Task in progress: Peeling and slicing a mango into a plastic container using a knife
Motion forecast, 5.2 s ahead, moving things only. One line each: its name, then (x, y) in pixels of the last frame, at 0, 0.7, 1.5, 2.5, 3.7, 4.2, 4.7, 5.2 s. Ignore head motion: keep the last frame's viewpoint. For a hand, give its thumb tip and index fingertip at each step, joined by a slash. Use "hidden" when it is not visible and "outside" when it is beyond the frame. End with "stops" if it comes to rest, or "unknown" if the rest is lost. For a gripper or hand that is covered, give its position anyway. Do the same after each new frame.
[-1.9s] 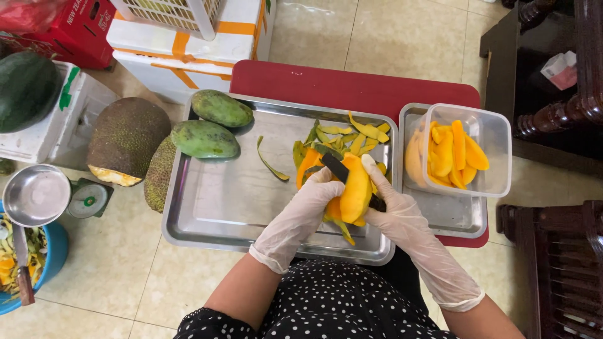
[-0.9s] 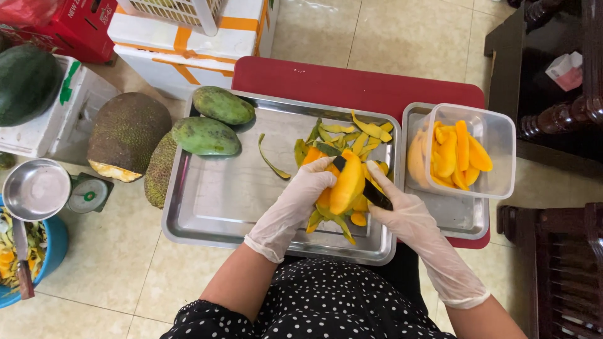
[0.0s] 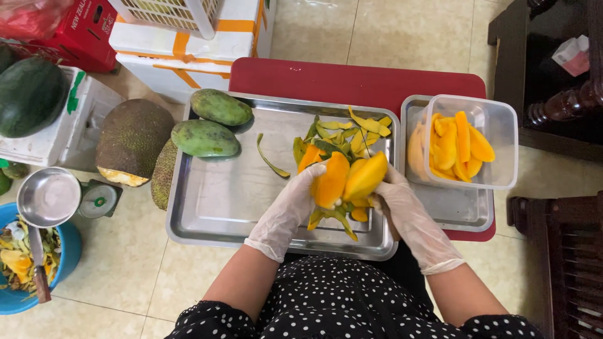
dark-bladed knife with wooden handle: (375, 188) (372, 187) (388, 184) (359, 206) (361, 191) (365, 178) (366, 185) (384, 177)
peeled mango piece: (330, 180) (321, 168) (334, 162) (339, 160) (344, 162) (351, 163) (352, 173) (370, 174)
peeled mango piece: (367, 176) (353, 173) (377, 179) (369, 174) stops
left hand: (327, 169)/(334, 160) (325, 181)/(326, 140) (338, 152)/(330, 138) (330, 127)/(345, 132) (339, 128)/(350, 108) (349, 130)/(363, 117) (349, 126)/(366, 114) (343, 165)/(363, 143)
right hand: (363, 182)/(365, 163) (360, 186)/(364, 160) (378, 179)/(385, 153) (357, 211)/(360, 169) (346, 200)/(350, 161) (356, 189)/(360, 145) (351, 196)/(357, 151) (375, 185)/(376, 141)

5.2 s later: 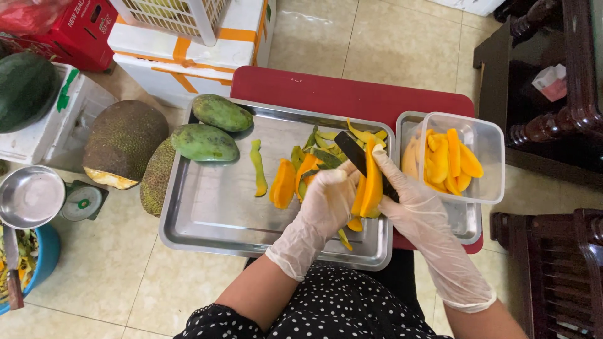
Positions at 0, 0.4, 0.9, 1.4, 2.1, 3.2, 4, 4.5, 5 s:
dark-bladed knife with wooden handle: (384, 186) (380, 190) (387, 191) (468, 175) (523, 195) (380, 195) (360, 196) (364, 196) (397, 200)
peeled mango piece: (369, 184) (365, 182) (364, 186) (388, 178) (459, 164) (461, 172) stops
peeled mango piece: (375, 182) (375, 182) (375, 182) (375, 182) (375, 182) (375, 182) (375, 182) (375, 182) (394, 196)
left hand: (345, 174)/(364, 154) (377, 198)/(374, 184) (374, 197)/(374, 195) (407, 189)/(407, 179) (464, 139)/(447, 136) (360, 201)/(360, 182) (345, 199)/(346, 184) (349, 193)/(355, 187) (377, 212)/(378, 189)
right hand: (376, 195)/(378, 152) (385, 204)/(382, 150) (395, 206)/(395, 151) (453, 183)/(494, 142) (505, 201)/(565, 176) (369, 203)/(397, 169) (350, 209)/(375, 167) (359, 210)/(378, 168) (387, 208)/(408, 169)

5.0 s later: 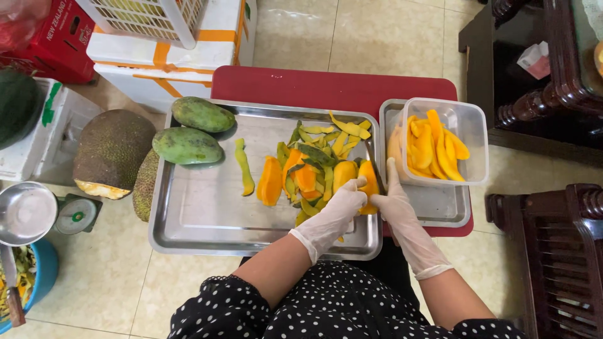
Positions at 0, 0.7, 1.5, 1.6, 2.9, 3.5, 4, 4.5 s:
dark-bladed knife with wooden handle: (382, 188) (350, 173) (343, 194) (343, 194) (337, 178) (351, 197) (338, 174) (343, 172)
peeled mango piece: (367, 184) (327, 167) (307, 137) (307, 137) (329, 149) (328, 154) (338, 169) (347, 171)
left hand: (364, 203)/(365, 180) (319, 149)/(325, 153) (297, 109)/(309, 115) (297, 110)/(308, 115) (325, 124)/(329, 135) (320, 120)/(329, 92) (333, 135)/(343, 111) (326, 155)/(339, 121)
right hand: (372, 198)/(391, 157) (337, 177)/(356, 132) (345, 204)/(351, 167) (344, 204)/(350, 167) (338, 181)/(349, 139) (343, 219)/(361, 160) (341, 201)/(360, 145) (346, 137)/(340, 119)

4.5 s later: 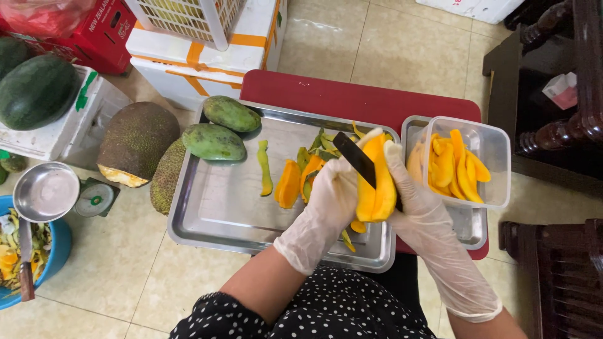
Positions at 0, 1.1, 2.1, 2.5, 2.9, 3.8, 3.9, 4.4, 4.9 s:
dark-bladed knife with wooden handle: (375, 181) (403, 199) (490, 185) (491, 179) (505, 175) (392, 197) (390, 197) (387, 207) (397, 218)
peeled mango piece: (375, 181) (388, 203) (437, 172) (474, 163) (448, 155) stops
broad peeled mango cheek: (370, 202) (370, 202) (370, 202) (370, 202) (370, 202) (367, 193) (366, 193) (361, 197) (339, 184)
left hand: (358, 163)/(373, 132) (399, 210)/(401, 194) (448, 182)/(448, 168) (480, 135)/(460, 144) (418, 118)/(424, 116) (354, 207)/(355, 184) (352, 208)/(354, 184) (364, 191)/(351, 181) (331, 166)/(339, 163)
right hand: (383, 147)/(376, 130) (400, 218)/(407, 149) (473, 179)/(488, 149) (477, 175)/(484, 156) (480, 174)/(493, 152) (378, 199)/(390, 182) (379, 197)/(389, 180) (373, 208)/(377, 186) (386, 209)/(403, 174)

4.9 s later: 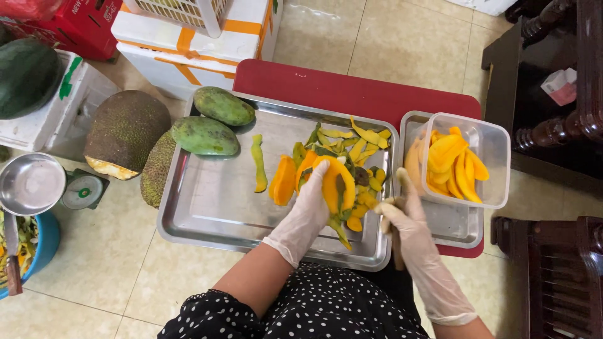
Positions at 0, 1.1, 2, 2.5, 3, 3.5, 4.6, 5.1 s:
dark-bladed knife with wooden handle: (393, 217) (380, 206) (384, 205) (378, 208) (372, 221) (381, 215) (366, 217) (366, 218)
broad peeled mango cheek: (335, 185) (327, 167) (332, 169) (333, 168) (323, 163) (310, 164) (338, 160) (341, 161)
left hand: (327, 162)/(335, 158) (294, 136)/(324, 135) (299, 137)/(331, 136) (296, 141)/(334, 136) (295, 138)/(321, 130) (295, 142)/(316, 135) (335, 128)/(336, 138) (335, 127)/(336, 137)
right hand: (382, 207)/(400, 171) (376, 209)/(375, 175) (381, 205)/(379, 173) (378, 209)/(371, 177) (372, 226)/(365, 194) (369, 224)/(390, 177) (366, 227)/(372, 185) (364, 228)/(372, 188)

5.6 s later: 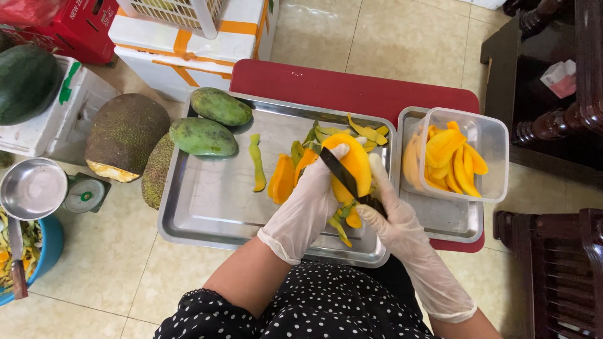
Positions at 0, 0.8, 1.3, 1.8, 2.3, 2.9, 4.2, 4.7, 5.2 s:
dark-bladed knife with wooden handle: (363, 198) (373, 204) (375, 181) (410, 174) (466, 155) (487, 142) (411, 205) (407, 181) (423, 190)
broad peeled mango cheek: (350, 168) (362, 170) (369, 176) (403, 188) (451, 173) (459, 164) (383, 128) (395, 145) (397, 133)
left hand: (349, 135)/(348, 143) (356, 137)/(369, 123) (371, 149)/(377, 144) (399, 170)/(417, 154) (469, 159)/(462, 150) (465, 158)/(467, 151) (371, 98)/(390, 89) (392, 119)/(408, 109) (388, 99)/(402, 79)
right hand: (358, 204)/(373, 155) (366, 220)/(389, 155) (368, 206)/(386, 140) (395, 193)/(416, 137) (455, 180)/(468, 134) (481, 161)/(482, 135) (413, 212)/(420, 172) (407, 189)/(420, 149) (419, 206)/(440, 158)

